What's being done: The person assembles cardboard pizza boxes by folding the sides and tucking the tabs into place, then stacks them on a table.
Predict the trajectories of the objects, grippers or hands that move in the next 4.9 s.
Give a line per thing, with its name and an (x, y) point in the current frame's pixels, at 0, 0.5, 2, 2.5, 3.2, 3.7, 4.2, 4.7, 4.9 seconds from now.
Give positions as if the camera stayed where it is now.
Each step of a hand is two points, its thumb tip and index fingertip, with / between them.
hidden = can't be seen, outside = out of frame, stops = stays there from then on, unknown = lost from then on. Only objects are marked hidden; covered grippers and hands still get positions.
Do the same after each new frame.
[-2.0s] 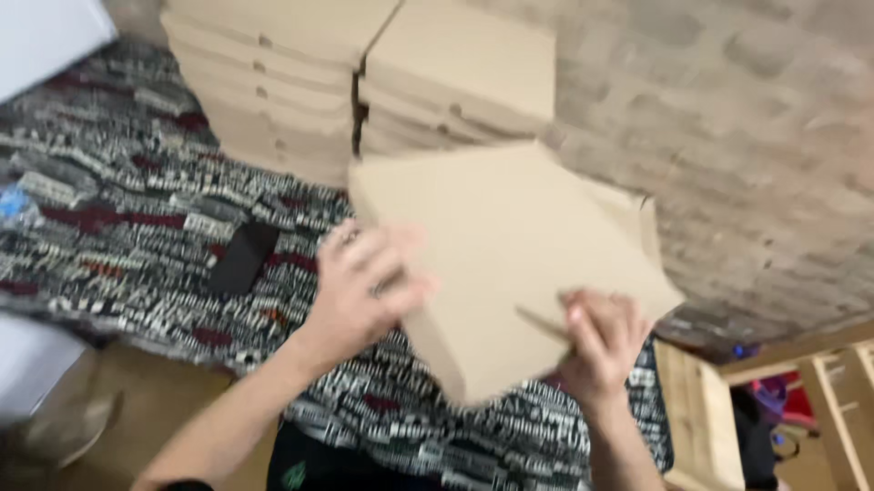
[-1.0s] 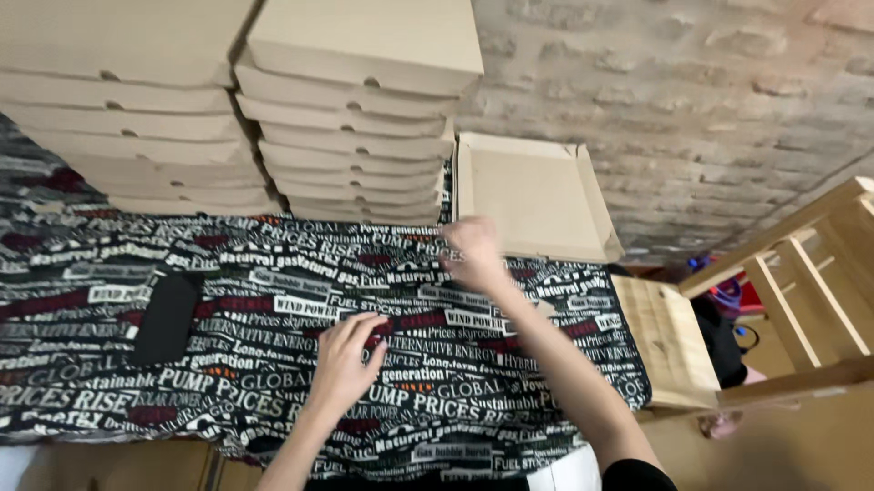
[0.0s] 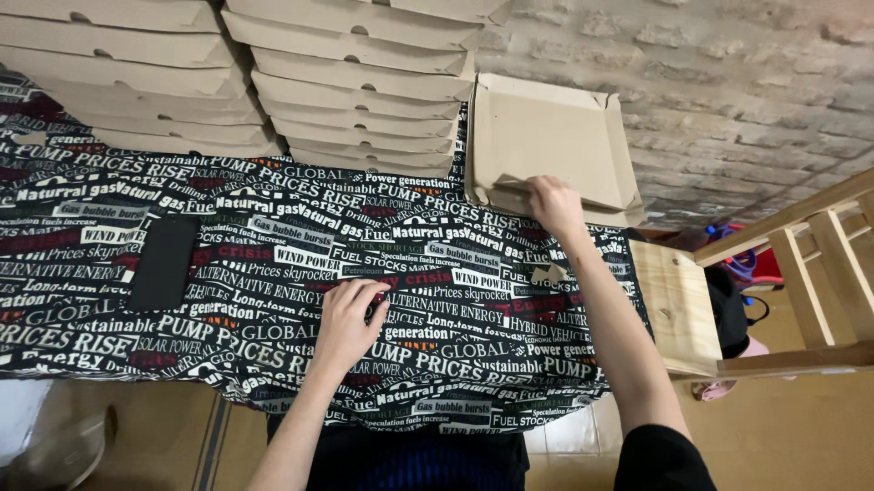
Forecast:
cardboard pizza box base: (549, 147) (501, 245) hidden (240, 332) (289, 334) (379, 284) (381, 287) (385, 275) (392, 292)
left hand: (386, 303)/(389, 290) (457, 304)/(466, 265) (409, 345)/(403, 290) (396, 339)/(398, 304) (321, 290)/(297, 280) (416, 330)/(415, 269) (422, 326)/(428, 295) (411, 363)/(368, 344) (320, 355)/(305, 312)
right hand: (529, 193)/(522, 184) (521, 303)/(514, 289) (454, 309)/(451, 306) (428, 328)/(427, 324) (569, 332)/(548, 309) (479, 311)/(482, 299) (448, 317)/(444, 316) (503, 334)/(507, 305) (625, 338)/(579, 265)

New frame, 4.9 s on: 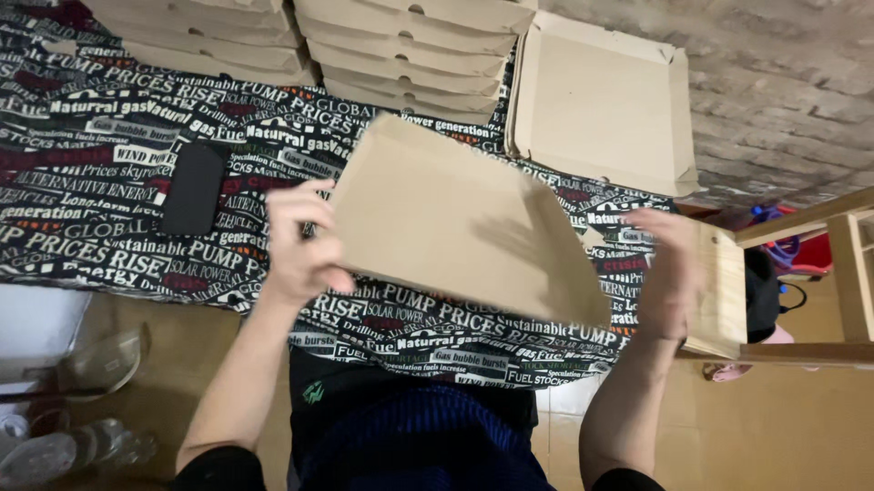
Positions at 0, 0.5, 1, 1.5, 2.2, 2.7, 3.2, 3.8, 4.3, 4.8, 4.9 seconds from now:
cardboard pizza box base: (457, 225) (474, 199) (459, 208) (470, 212) (424, 205) (409, 206) stops
cardboard pizza box lid: (604, 104) (604, 104) (604, 104) (604, 104) (604, 104) (604, 104) (628, 92) (550, 234) (557, 234) (550, 228) (545, 232)
left hand: (357, 292)/(342, 248) (422, 226)/(426, 181) (445, 257)/(435, 256) (472, 292)/(450, 278) (354, 285)/(331, 273) (448, 306)/(441, 296) (459, 318)/(447, 281) (503, 279)/(504, 252) (497, 308)/(496, 275) (425, 245)/(399, 232) (412, 228)/(387, 211)
right hand: (681, 306)/(636, 226) (535, 270)/(540, 261) (509, 263)/(513, 266) (499, 276)/(503, 276) (566, 232)/(563, 221) (549, 172)/(552, 153) (603, 140)/(600, 135) (527, 292)/(525, 279) (504, 300)/(514, 264) (671, 354)/(718, 290) (652, 325)/(676, 274)

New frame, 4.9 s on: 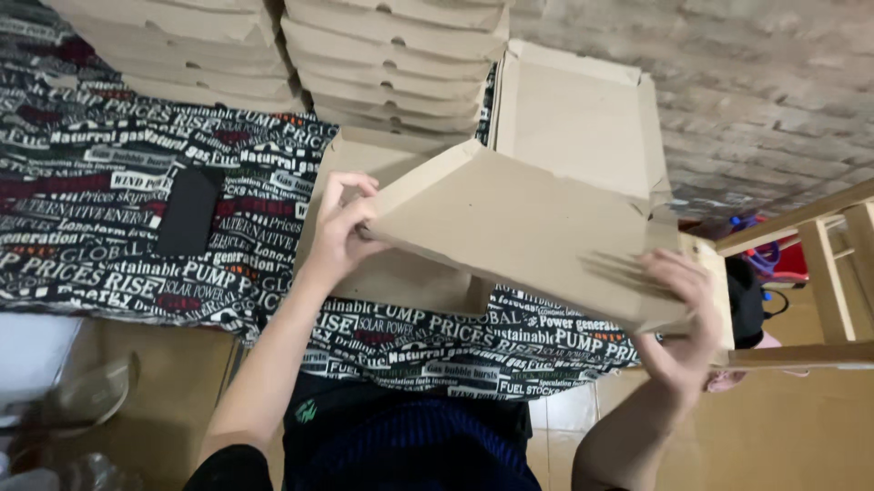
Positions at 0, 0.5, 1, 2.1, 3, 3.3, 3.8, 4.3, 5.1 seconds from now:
cardboard pizza box lid: (519, 229) (485, 211) (485, 216) (451, 217) (409, 225) (414, 218) (428, 191) (370, 206) (443, 222)
left hand: (401, 239)/(376, 224) (456, 250)/(460, 208) (452, 265)/(439, 236) (334, 166)/(351, 154) (447, 301)/(412, 266) (437, 297)/(397, 281) (365, 253)/(320, 198) (448, 258)/(433, 217) (408, 231)/(408, 237)
right hand: (631, 321)/(650, 272) (508, 259)/(502, 259) (478, 267)/(471, 269) (571, 284)/(578, 280) (430, 291)/(417, 220) (463, 301)/(451, 248) (576, 250)/(586, 207) (465, 273)/(483, 219) (489, 218)/(489, 216)

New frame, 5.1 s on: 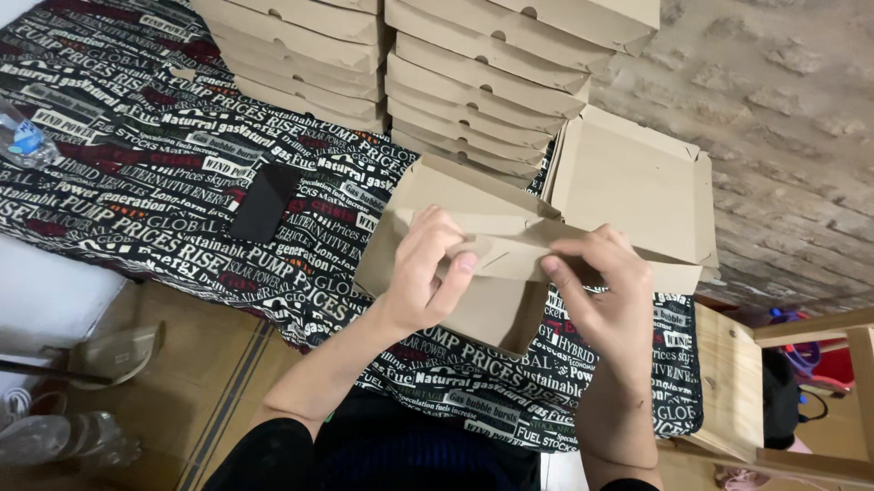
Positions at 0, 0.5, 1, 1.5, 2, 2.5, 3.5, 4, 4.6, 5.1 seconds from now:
cardboard pizza box lid: (526, 248) (537, 254) (479, 241) (526, 203) (463, 242) (467, 243) (449, 278) (448, 269) (449, 255) (450, 259)
left hand: (471, 253)/(466, 259) (509, 311)/(486, 278) (416, 325)/(391, 288) (410, 184)/(386, 99) (408, 177)/(399, 169) (418, 171)/(397, 170) (403, 198)/(392, 200) (352, 349)/(372, 275) (345, 322)/(365, 265) (344, 346)/(371, 279)
right hand: (547, 256)/(547, 255) (520, 281)/(517, 274) (599, 353)/(603, 295) (587, 266)/(629, 229) (539, 274)/(546, 275) (556, 264)/(550, 279) (543, 301)/(538, 333) (501, 399)/(511, 345) (513, 371)/(515, 340) (510, 372)/(514, 342)

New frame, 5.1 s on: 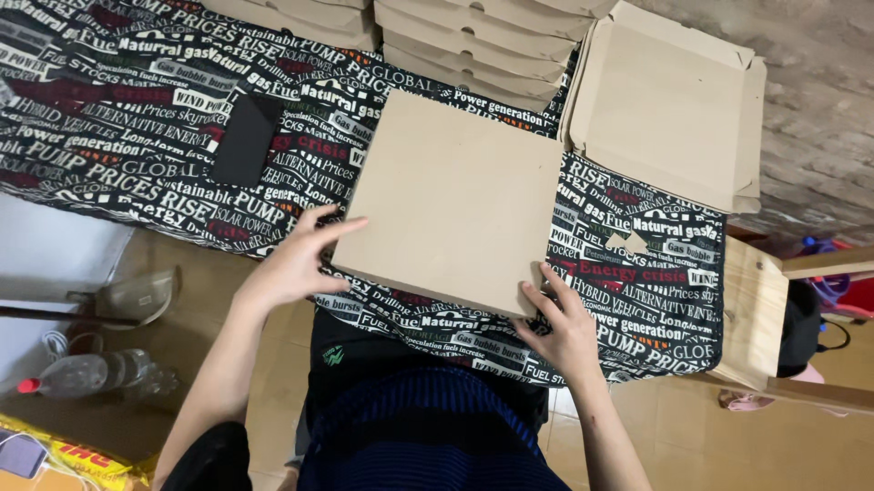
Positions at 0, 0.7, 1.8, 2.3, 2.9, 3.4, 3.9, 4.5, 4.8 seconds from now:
cardboard pizza box lid: (453, 199) (422, 201) (365, 101) outside outside outside hidden hidden hidden
cardboard pizza box blank: (666, 106) (666, 106) (666, 106) (666, 106) (666, 106) (666, 106) (666, 106) (670, 81) (646, 164)
left hand: (345, 295)/(368, 224) (456, 304)/(477, 297) (364, 149)/(385, 114) outside outside (474, 162)/(503, 157) (474, 168)/(487, 169) (477, 170)/(489, 169) (538, 208)/(548, 170)
right hand: (519, 315)/(523, 285) (468, 377)/(466, 337) (534, 189)/(569, 151) (536, 222)/(547, 195) (549, 229)/(558, 202) (578, 150)/(587, 127) (583, 152)/(590, 136) (627, 126)/(625, 125) (607, 211)/(602, 201)

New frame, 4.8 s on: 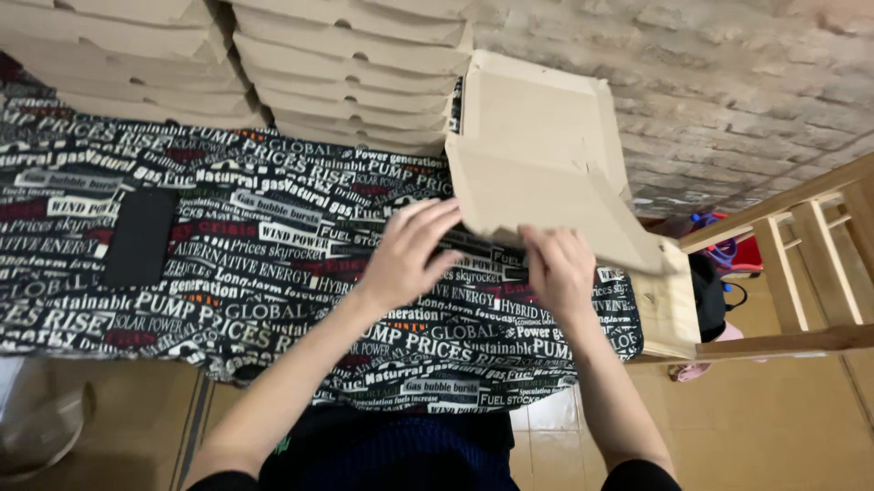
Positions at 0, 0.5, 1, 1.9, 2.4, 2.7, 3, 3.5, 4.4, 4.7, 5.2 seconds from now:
cardboard pizza box blank: (544, 202) (522, 280) (514, 277) (513, 278) (470, 279) (447, 248) (457, 262) (449, 264) (438, 264) (422, 240) (404, 243)
left hand: (468, 251)/(468, 215) (500, 342)/(496, 288) (466, 317)/(494, 297) (477, 346)/(478, 303) (351, 311)/(315, 267) (332, 210)/(314, 197) (419, 285)/(419, 288) (422, 328)/(424, 274) (273, 355)/(281, 291) (300, 180)/(299, 163) (384, 319)/(371, 313)
right hand: (528, 239)/(522, 232) (495, 315)/(492, 286) (502, 319)/(505, 282) (481, 332)/(476, 292) (643, 326)/(640, 249) (551, 304)/(562, 296) (474, 299)/(483, 307) (456, 301)/(463, 313) (650, 353)/(659, 242) (527, 302)/(535, 299) (436, 316)/(441, 313)

